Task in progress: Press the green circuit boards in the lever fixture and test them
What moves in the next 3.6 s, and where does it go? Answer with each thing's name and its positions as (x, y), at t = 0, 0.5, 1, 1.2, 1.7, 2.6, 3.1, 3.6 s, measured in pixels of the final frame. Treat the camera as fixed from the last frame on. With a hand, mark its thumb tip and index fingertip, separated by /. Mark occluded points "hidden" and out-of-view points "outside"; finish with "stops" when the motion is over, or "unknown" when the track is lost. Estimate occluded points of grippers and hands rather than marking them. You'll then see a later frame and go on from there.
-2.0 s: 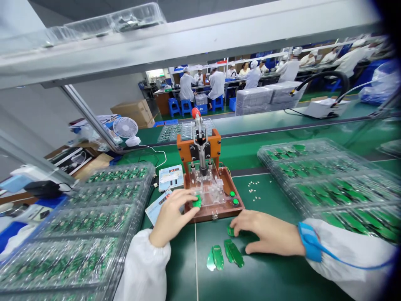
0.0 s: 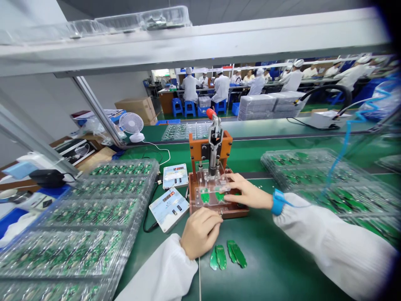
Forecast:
red-handled fixture lever: (211, 114) (210, 113) (224, 155) (219, 160) stops
left hand: (218, 223)/(224, 223) (218, 223)/(224, 225) (218, 224)/(224, 225) (219, 224)/(224, 225) (223, 228)/(220, 229) (179, 214)/(180, 181) (173, 217)/(174, 182) (173, 217)/(175, 182)
right hand: (224, 195)/(223, 191) (212, 90)/(203, 104) (227, 165)/(213, 148) (222, 180)/(212, 168) (221, 185)/(218, 169) stops

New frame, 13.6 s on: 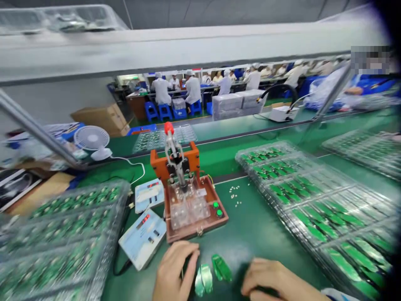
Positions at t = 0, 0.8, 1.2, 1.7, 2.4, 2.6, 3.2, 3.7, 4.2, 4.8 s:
red-handled fixture lever: (169, 128) (169, 128) (169, 128) (169, 128) (169, 128) (169, 128) (169, 128) (180, 187) (181, 181) (180, 181)
green circuit board: (199, 283) (202, 281) (201, 285) (199, 290) (183, 217) stops
green circuit board: (224, 270) (226, 276) (202, 214) (197, 210) stops
left hand: (192, 257)/(198, 252) (196, 296)/(200, 280) outside/(203, 289) outside/(199, 297) (183, 219)/(184, 213) (181, 221)/(183, 215) (213, 261)/(220, 246) (217, 263)/(220, 250) (219, 263)/(223, 255) (153, 237)/(154, 199)
right hand: (248, 297)/outside (229, 293)/(221, 272) (204, 222)/(200, 213) (199, 217)/(196, 211) (201, 219)/(195, 214) (200, 219)/(195, 217) (173, 108)/(167, 128) (183, 196)/(162, 188) (185, 208)/(173, 204) (185, 213)/(172, 203)

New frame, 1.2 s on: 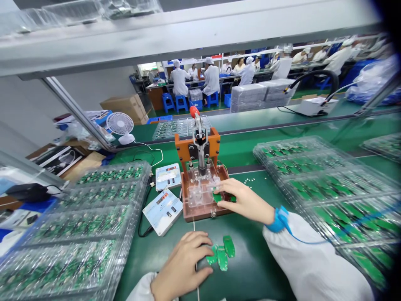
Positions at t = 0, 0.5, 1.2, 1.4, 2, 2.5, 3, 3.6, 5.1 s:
red-handled fixture lever: (194, 111) (194, 111) (194, 111) (194, 111) (194, 112) (209, 159) (204, 160) stops
green circuit board: (212, 256) (210, 259) (199, 197) stops
left hand: (209, 270)/(214, 259) (210, 276)/(211, 264) (199, 199)/(200, 194) (197, 200)/(199, 196) (224, 238)/(232, 227) (228, 241)/(232, 231) (230, 240)/(234, 235) (171, 212)/(172, 180) (166, 219)/(168, 183)
right hand: (219, 203)/(216, 195) (214, 199)/(211, 194) (215, 200)/(210, 197) (215, 201)/(210, 198) (200, 91)/(191, 112) (211, 166)/(194, 156) (205, 185)/(199, 175) (205, 189)/(198, 175) (204, 190)/(198, 175)

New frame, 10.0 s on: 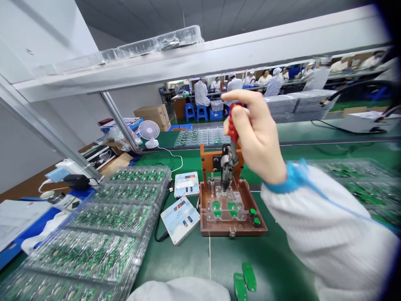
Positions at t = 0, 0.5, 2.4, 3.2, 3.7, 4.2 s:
red-handled fixture lever: (234, 121) (223, 124) stops
green circuit board: (240, 286) hidden hidden hidden (244, 286) (238, 275)
right hand: (237, 106)/(221, 100) (256, 158)/(258, 144) (377, 179)/(379, 178) (378, 175)/(384, 177) (263, 290)/(255, 277) (257, 279)/(251, 269)

